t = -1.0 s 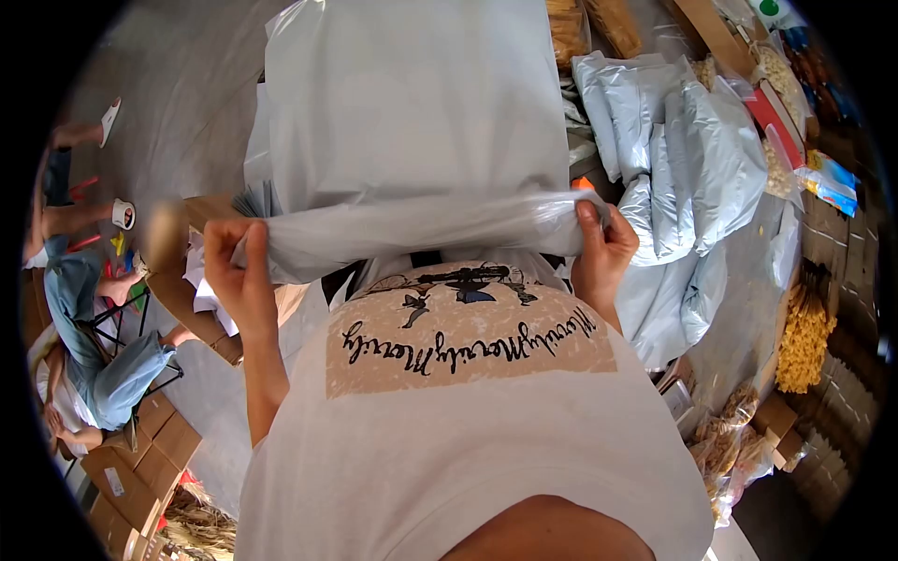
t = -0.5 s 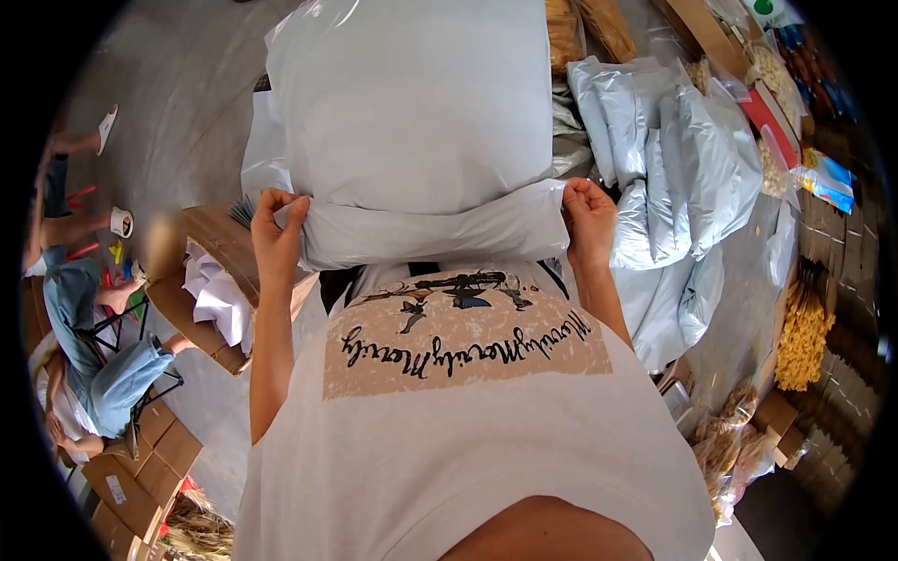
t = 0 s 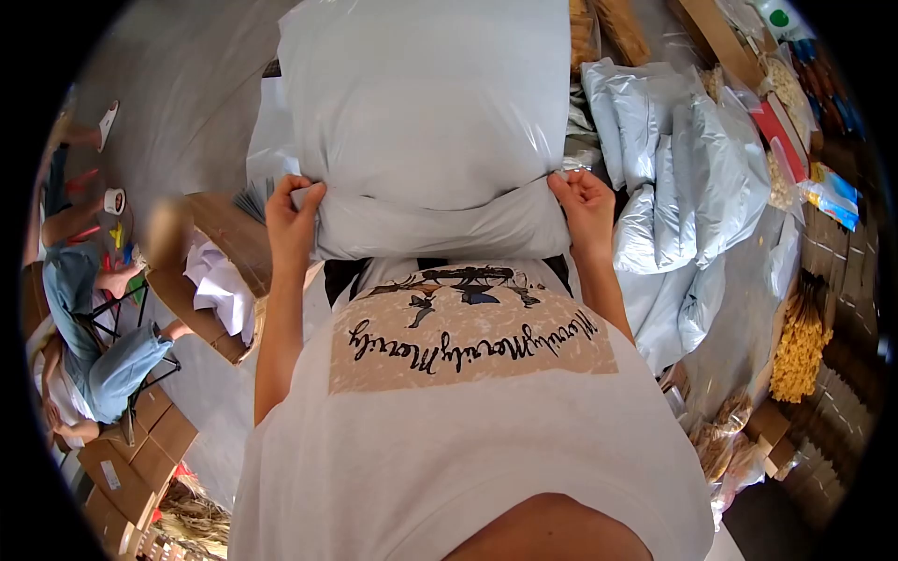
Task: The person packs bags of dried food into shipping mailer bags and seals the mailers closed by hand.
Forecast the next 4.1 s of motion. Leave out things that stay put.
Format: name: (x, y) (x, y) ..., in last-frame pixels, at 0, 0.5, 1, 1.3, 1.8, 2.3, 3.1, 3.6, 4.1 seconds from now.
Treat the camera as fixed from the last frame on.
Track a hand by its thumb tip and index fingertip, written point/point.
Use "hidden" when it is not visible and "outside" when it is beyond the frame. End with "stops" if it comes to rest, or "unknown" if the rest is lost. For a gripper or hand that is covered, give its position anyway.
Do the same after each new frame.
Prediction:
filled grey mailer bag: (428, 119) (437, 117) (445, 103) (450, 97) (450, 106) (454, 100) (802, 168) (735, 158) (742, 146)
left hand: (320, 185)/(312, 192) (317, 190)/(306, 170) (411, 210)/(386, 144) (376, 176)/(305, 142) (363, 151)/(372, 110) (384, 139)/(401, 117) outside (461, 61)/(472, 48) (470, 47)/(476, 7)
right hand: (550, 178)/(556, 183) (542, 177)/(549, 169) (517, 185)/(556, 157) (516, 178)/(547, 142) (523, 149)/(524, 132) (552, 167)/(518, 157) (806, 233)/(794, 205) (756, 211)/(745, 202) (834, 241)/(818, 223)

